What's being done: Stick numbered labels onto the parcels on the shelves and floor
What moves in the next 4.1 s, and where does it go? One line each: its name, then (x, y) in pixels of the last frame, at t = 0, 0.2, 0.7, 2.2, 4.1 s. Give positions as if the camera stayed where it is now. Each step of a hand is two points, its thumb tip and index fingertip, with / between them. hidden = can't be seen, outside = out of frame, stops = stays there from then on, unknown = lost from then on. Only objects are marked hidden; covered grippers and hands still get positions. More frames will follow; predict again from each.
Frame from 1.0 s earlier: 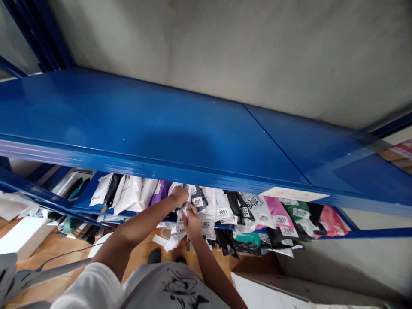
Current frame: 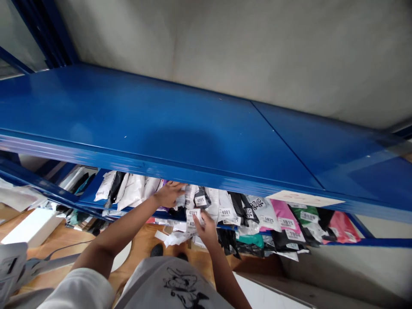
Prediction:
strip of numbered labels: (192, 220) (186, 228) (190, 219) (190, 220) (192, 230)
white label numbered 4007: (192, 213) (186, 222) (192, 213) (190, 208) hidden
left hand: (176, 203)/(184, 195) (184, 199)/(184, 189) unknown
right hand: (195, 216)/(194, 214) (187, 224)/(186, 225) (192, 215)/(191, 215) (193, 203)/(192, 204) (191, 205)/(185, 203)

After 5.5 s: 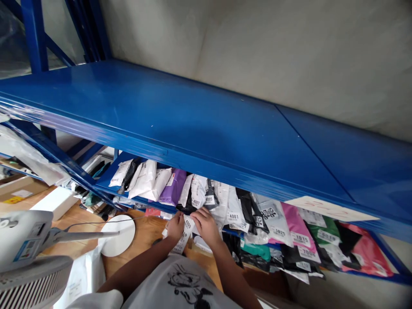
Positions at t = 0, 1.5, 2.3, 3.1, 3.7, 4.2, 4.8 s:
strip of numbered labels: (185, 232) (185, 230) (186, 230) (183, 235) (185, 224) (178, 216) (179, 217)
right hand: (193, 214)/(190, 218) (190, 200)/(189, 201) (194, 202)/(195, 202) (192, 200)/(195, 200) (187, 216)/(189, 213) (183, 202)/(181, 204) (185, 200)/(182, 207)

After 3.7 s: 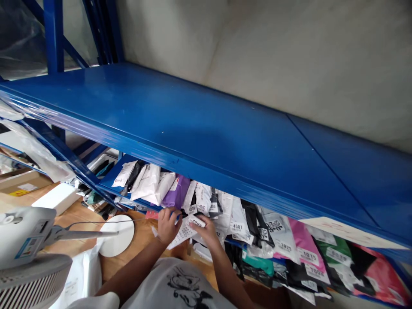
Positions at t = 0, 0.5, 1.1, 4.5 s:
strip of numbered labels: (187, 230) (180, 222) (181, 223) (173, 230)
left hand: (181, 214)/(182, 211) (181, 205)/(184, 201) (180, 200)/(182, 197) (182, 209)/(185, 204)
right hand: (189, 222)/(192, 219) (186, 208)/(184, 208) (188, 205)/(184, 212) (181, 222)/(179, 228)

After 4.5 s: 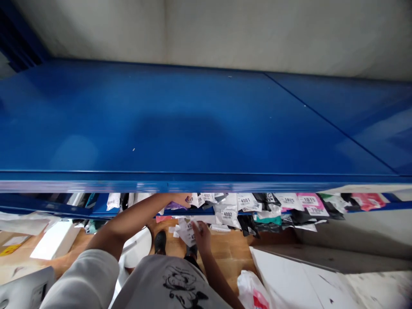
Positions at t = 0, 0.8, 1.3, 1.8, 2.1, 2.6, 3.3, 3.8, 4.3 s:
strip of numbered labels: (187, 232) (180, 221) (182, 225) (178, 223) (177, 221) (180, 219) (183, 228) (181, 229) (179, 229)
left hand: (189, 208)/(191, 202) (178, 203)/(181, 200) (179, 203)/(184, 202) (174, 200)/(182, 199) (168, 203)/(179, 202) unknown
right hand: (193, 221)/(193, 227) (184, 210)/(182, 209) (188, 215)/(186, 217) (182, 213)/(180, 212) (180, 208)/(178, 205) (186, 203)/(183, 208) (187, 214)/(192, 223) (189, 214)/(191, 218) (178, 217)/(179, 220)

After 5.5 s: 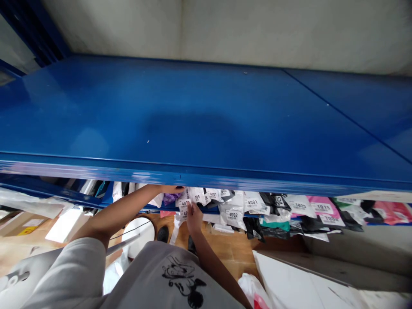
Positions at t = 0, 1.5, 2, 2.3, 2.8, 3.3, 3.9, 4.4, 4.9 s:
strip of numbered labels: (183, 212) (185, 217) (190, 233) (191, 218) (180, 212) (175, 231) (163, 221) (154, 228) (151, 212)
white label numbered 4012: hidden hidden (192, 231) (192, 212) (178, 200) (183, 199) stops
left hand: (186, 191)/(188, 189) (205, 197)/(204, 192) (197, 197)/(197, 197) (194, 209)/(195, 208) (177, 199)/(179, 206) (169, 216)/(173, 220) (155, 207)/(159, 212) (144, 217)/(152, 219) (141, 195)/(144, 203)
right hand: (189, 203)/(187, 209) (189, 205)/(191, 214) (194, 227)/(192, 230) (197, 212)/(198, 210) (181, 194)/(183, 196) (183, 193)/(181, 180) (161, 200)/(160, 202) (153, 199)/(152, 190) (145, 190)/(144, 192)

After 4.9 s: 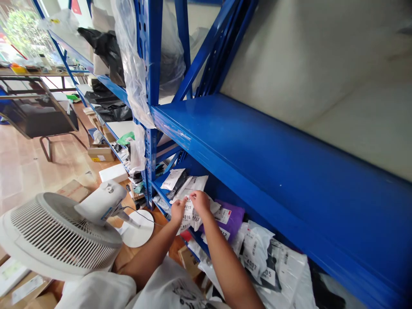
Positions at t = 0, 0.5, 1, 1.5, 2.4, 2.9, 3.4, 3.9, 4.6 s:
strip of numbered labels: (187, 217) (187, 223) (179, 210) (176, 215) (173, 211) (177, 208) (177, 211) (179, 218) (175, 203)
left hand: (189, 198)/(185, 205) (184, 209)/(182, 213) (177, 199)/(176, 201) (177, 193)/(177, 198) (170, 196)/(171, 200) (179, 191)/(178, 195) unknown
right hand: (193, 196)/(191, 197) (196, 197)/(194, 189) (183, 191)/(184, 187) (178, 194)/(179, 194) (183, 193)/(183, 179) (181, 187)/(180, 191) (181, 190)/(181, 191) (180, 195)/(180, 187) (177, 187)/(176, 186)

